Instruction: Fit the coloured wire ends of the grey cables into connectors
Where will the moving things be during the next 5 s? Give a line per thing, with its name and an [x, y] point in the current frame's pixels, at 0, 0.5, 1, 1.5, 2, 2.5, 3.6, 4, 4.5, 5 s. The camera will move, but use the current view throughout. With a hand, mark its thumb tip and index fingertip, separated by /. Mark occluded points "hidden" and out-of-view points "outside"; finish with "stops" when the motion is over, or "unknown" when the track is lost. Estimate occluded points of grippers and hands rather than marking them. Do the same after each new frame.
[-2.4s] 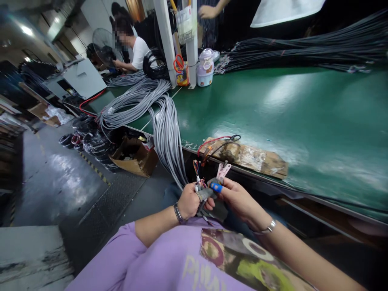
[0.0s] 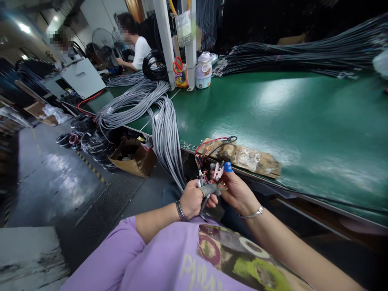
left hand: [218, 183]/[215, 192] [212, 182]/[212, 189] [214, 182]/[213, 190] [214, 191]/[213, 197] [213, 190]/[212, 195] [212, 188]/[210, 194] [217, 185]/[215, 190] [216, 185]/[213, 190] [216, 184]/[213, 190] [213, 181]/[212, 188]
right hand: [225, 162]/[215, 169] [225, 163]/[213, 170] [227, 163]/[211, 172] [215, 188]/[215, 191] [216, 186]/[213, 187] [212, 185]/[215, 188] unknown

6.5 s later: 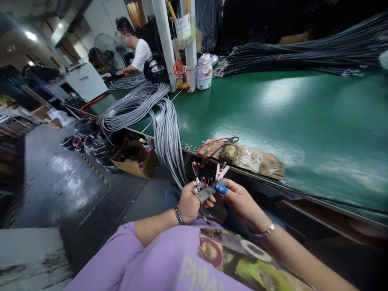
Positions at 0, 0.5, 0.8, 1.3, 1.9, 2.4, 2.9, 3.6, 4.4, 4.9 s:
bundle of grey cables with coloured wire ends: [170, 151] [170, 151] [169, 150] [169, 151] [170, 156] [168, 160] [170, 160] [170, 155] stops
left hand: [212, 188]/[210, 191] [215, 195]/[213, 192] [214, 189]/[213, 185] [218, 190]/[215, 185] [217, 197]/[217, 192] [224, 216]/[224, 197] [216, 198]/[221, 192] [216, 201]/[213, 203] [215, 197]/[212, 203] [212, 197]/[209, 200]
right hand: [218, 187]/[219, 192] [223, 177]/[218, 183] [228, 163]/[214, 171] [232, 163]/[217, 173] [228, 190]/[224, 186] [215, 209]/[212, 204] [216, 205]/[218, 203] [210, 195]/[216, 196] [215, 192]/[217, 195] [210, 192]/[213, 195]

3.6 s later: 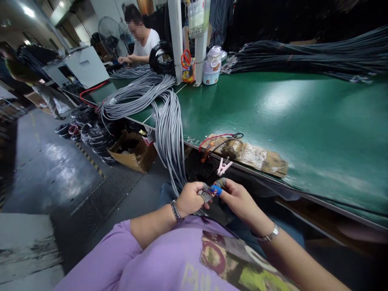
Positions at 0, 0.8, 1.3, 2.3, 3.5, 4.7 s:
left hand: [215, 195]/[212, 197] [215, 191]/[211, 198] [211, 192]/[208, 194] [211, 190]/[206, 194] [210, 184]/[205, 187] [218, 183]/[213, 188]
right hand: [210, 189]/[215, 191] [215, 186]/[217, 189] [210, 186]/[213, 189] [213, 184]/[210, 186] [232, 165]/[220, 173] [233, 158]/[221, 167]

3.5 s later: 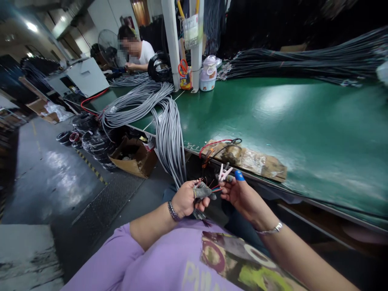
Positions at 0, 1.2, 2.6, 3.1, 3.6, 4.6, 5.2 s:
left hand: [212, 190]/[207, 194] [219, 189]/[215, 194] [219, 187]/[215, 192] [218, 191]/[214, 199] [222, 198]/[218, 204] [213, 186]/[209, 192] [223, 185]/[219, 190]
right hand: [232, 171]/[221, 179] [233, 164]/[221, 173] [228, 165]/[220, 171] [227, 180]/[221, 187] [220, 186]/[218, 192] [227, 189]/[224, 193] [232, 162]/[219, 170]

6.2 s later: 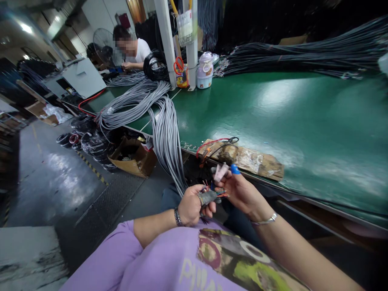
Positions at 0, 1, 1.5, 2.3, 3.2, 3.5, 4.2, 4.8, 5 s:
left hand: [217, 191]/[213, 199] [215, 188]/[214, 193] [224, 204]/[219, 210] [217, 195]/[214, 204] [213, 193]/[212, 199] [215, 196]/[212, 203] [209, 191]/[208, 198] [208, 188]/[206, 193] [206, 187]/[205, 192]
right hand: [231, 165]/[219, 174] [230, 166]/[219, 175] [213, 193]/[217, 198] [211, 189]/[214, 193] [219, 182]/[215, 189] [209, 192]/[214, 195] [208, 187]/[212, 194] [209, 185]/[214, 192] [216, 183]/[220, 190]

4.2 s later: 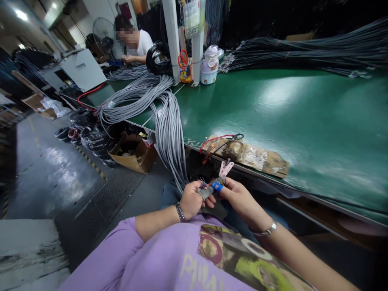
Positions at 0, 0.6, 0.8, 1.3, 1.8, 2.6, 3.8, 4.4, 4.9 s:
left hand: [212, 187]/[211, 193] [211, 183]/[209, 189] [210, 182]/[207, 188] [216, 188]/[212, 195] [214, 186]/[211, 193] [225, 182]/[223, 187] [222, 182]/[218, 187] [218, 182]/[217, 186] [219, 186]/[217, 190]
right hand: [212, 183]/[215, 189] [213, 181]/[217, 187] [220, 179]/[223, 186] [214, 185]/[213, 186] [224, 178]/[221, 182] [233, 161]/[219, 174] [234, 160]/[221, 168] [233, 161]/[218, 169] [230, 161]/[220, 167]

